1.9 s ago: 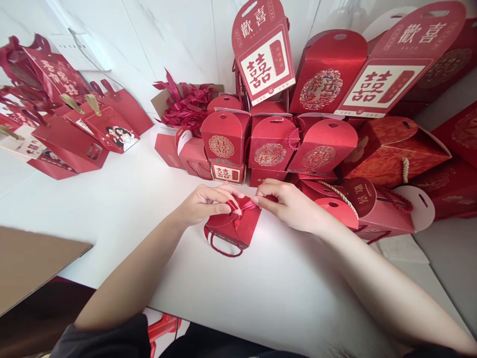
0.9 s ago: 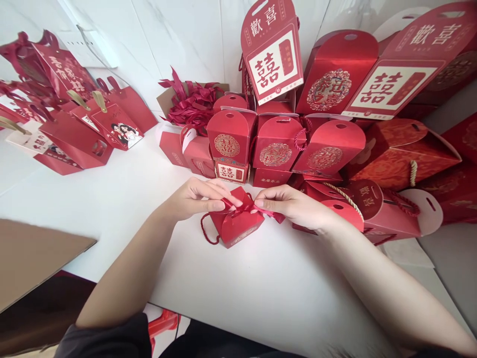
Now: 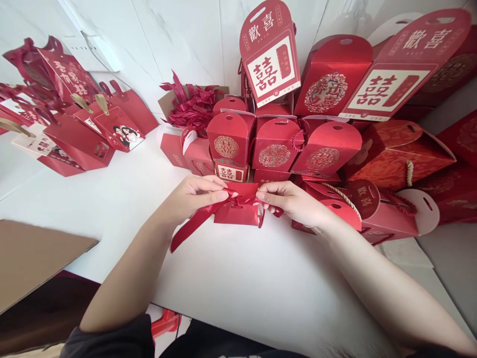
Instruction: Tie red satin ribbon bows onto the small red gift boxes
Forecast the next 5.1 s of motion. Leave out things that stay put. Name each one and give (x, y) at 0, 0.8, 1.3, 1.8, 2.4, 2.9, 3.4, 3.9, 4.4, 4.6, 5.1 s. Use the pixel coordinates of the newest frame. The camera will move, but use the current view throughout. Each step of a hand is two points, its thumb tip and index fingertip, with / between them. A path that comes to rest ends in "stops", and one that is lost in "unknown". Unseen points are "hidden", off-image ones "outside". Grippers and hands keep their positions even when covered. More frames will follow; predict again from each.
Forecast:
small red gift box: (238, 207) (240, 216) (240, 217) (241, 215) stops
left hand: (228, 195)/(231, 202) (239, 201)/(238, 206) (243, 207)/(238, 208) (244, 203)/(241, 208) (243, 202)/(240, 208) (242, 197)/(235, 197) (239, 192)/(237, 196) (240, 193)/(233, 197) (240, 193)/(236, 198) (240, 191)/(235, 198) (240, 203)/(241, 200)
right hand: (256, 194)/(259, 207) (256, 197)/(257, 207) (244, 202)/(234, 204) (245, 201)/(240, 194) (248, 197)/(246, 203) (251, 194)/(250, 194) (242, 196)/(245, 198) (246, 191)/(246, 194) (246, 197)/(244, 201) (249, 201)/(243, 209) (253, 203)/(240, 189)

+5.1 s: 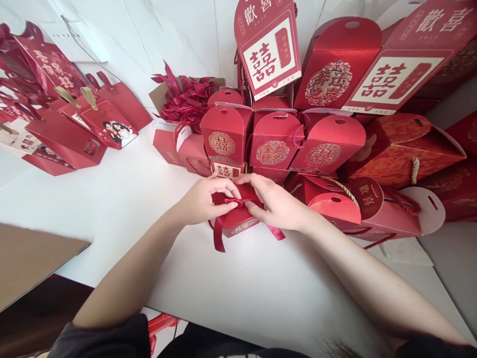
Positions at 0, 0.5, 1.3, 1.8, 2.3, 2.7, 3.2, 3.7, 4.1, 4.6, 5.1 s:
small red gift box: (238, 215) (238, 219) (239, 225) (238, 222) (239, 221) (242, 221) (238, 223) (235, 223) stops
red satin ribbon: (239, 202) (242, 205) (247, 212) (243, 210) (237, 214) (240, 214) (234, 220) (240, 221) (236, 214) stops
left hand: (236, 204)/(237, 200) (230, 201)/(235, 206) (235, 209)/(239, 213) (235, 202)/(227, 213) (226, 215)/(214, 221) (221, 224)/(240, 232) (223, 223)/(230, 211) (224, 211)/(225, 214) (221, 202)/(218, 208) (226, 213)/(223, 213) (228, 207)/(223, 219)
right hand: (250, 203)/(236, 189) (248, 199)/(238, 201) (245, 206)/(244, 209) (248, 208)/(245, 209) (267, 211)/(268, 213) (257, 203)/(252, 206) (244, 233)/(232, 224) (246, 218)/(241, 224) (259, 217)/(249, 226) (246, 212)/(250, 211) (244, 206)/(252, 217)

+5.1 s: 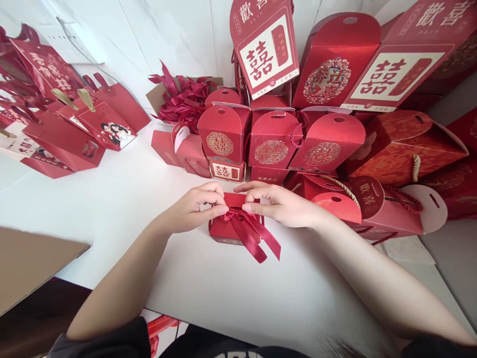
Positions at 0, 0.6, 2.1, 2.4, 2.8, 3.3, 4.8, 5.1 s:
left hand: (227, 208)/(221, 220) (227, 211)/(217, 218) (226, 202)/(217, 217) (228, 201)/(214, 216) (231, 204)/(207, 219) (225, 200)/(208, 220) (229, 205)/(216, 213) (231, 214)/(216, 217)
right hand: (243, 207)/(251, 217) (244, 206)/(259, 219) (245, 213)/(244, 205) (252, 206)/(246, 212) (247, 204)/(265, 220) (248, 217)/(265, 241) (253, 205)/(254, 209) (249, 206)/(257, 216)

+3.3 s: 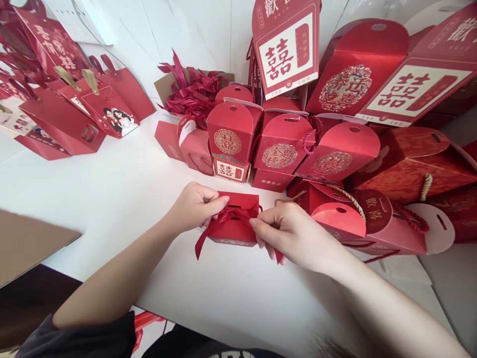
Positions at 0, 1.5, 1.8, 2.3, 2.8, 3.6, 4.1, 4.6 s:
small red gift box: (234, 221) (236, 221) (235, 222) (234, 219) (242, 212) (245, 215) (245, 213) (241, 218)
red satin ribbon: (233, 212) (236, 212) (238, 213) (239, 211) (243, 204) (245, 205) (245, 203) (241, 207)
left hand: (228, 200)/(208, 219) (232, 205)/(217, 213) (233, 215)/(217, 216) (232, 214)/(222, 207) (230, 211)/(227, 203) (239, 208)/(238, 206) (237, 202)/(226, 212) (233, 207)/(206, 215)
right hand: (251, 220)/(267, 246) (257, 209)/(258, 212) (253, 209)/(260, 220) (250, 202)/(259, 215) (267, 197)/(262, 212) (261, 202)/(257, 209) (264, 196)/(261, 208) (258, 196)/(263, 214)

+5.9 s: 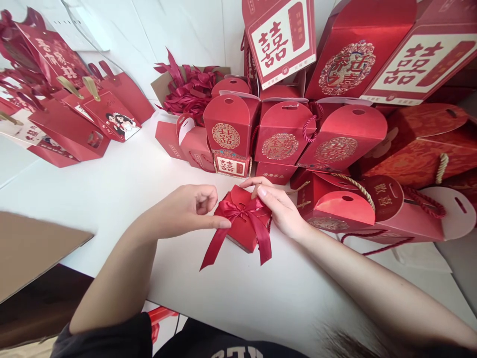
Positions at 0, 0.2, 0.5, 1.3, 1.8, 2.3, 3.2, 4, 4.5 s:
left hand: (230, 224)/(207, 218) (230, 206)/(223, 194) (233, 212)/(228, 204) (235, 198)/(217, 211) (235, 194)/(215, 208) (232, 192)/(214, 205) (232, 192)/(218, 210) stops
right hand: (259, 187)/(250, 209) (259, 187)/(252, 208) (258, 188)/(255, 210) (248, 214)/(255, 214) (254, 205)/(256, 205) (256, 197)/(255, 200) (265, 209)/(256, 201) (256, 209)/(260, 206) (255, 197)/(274, 213)

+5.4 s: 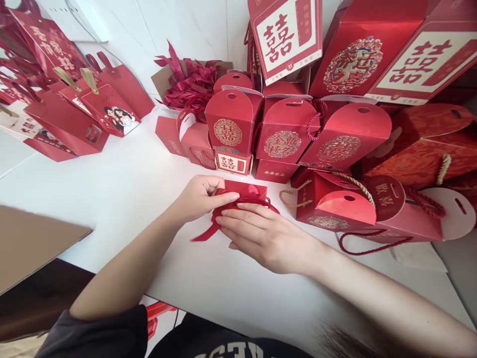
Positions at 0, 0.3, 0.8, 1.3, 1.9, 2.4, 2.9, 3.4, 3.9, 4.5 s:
small red gift box: (241, 207) (239, 207) (239, 212) (244, 219) (243, 216) (242, 213) (243, 211) (243, 208) (237, 205) (227, 201)
red satin ribbon: (239, 201) (238, 200) (234, 205) (242, 212) (242, 209) (241, 202) (240, 199) (241, 195) (233, 193) (221, 190)
left hand: (239, 195)/(212, 201) (240, 198)/(213, 201) (239, 219)/(226, 206) (237, 234)/(222, 219) (237, 210)/(220, 220) (232, 192)/(216, 210) (230, 194)/(216, 215) (227, 185)/(216, 207) (223, 184)/(212, 196) (212, 178)/(198, 193)
right hand: (233, 245)/(221, 235) (245, 236)/(229, 231) (254, 221)/(240, 212) (248, 205)/(261, 217) (255, 190)/(266, 212) (256, 191)/(264, 213) (259, 190)/(264, 212) (265, 184)/(266, 204) (263, 187)/(267, 187) (254, 198)/(254, 190)

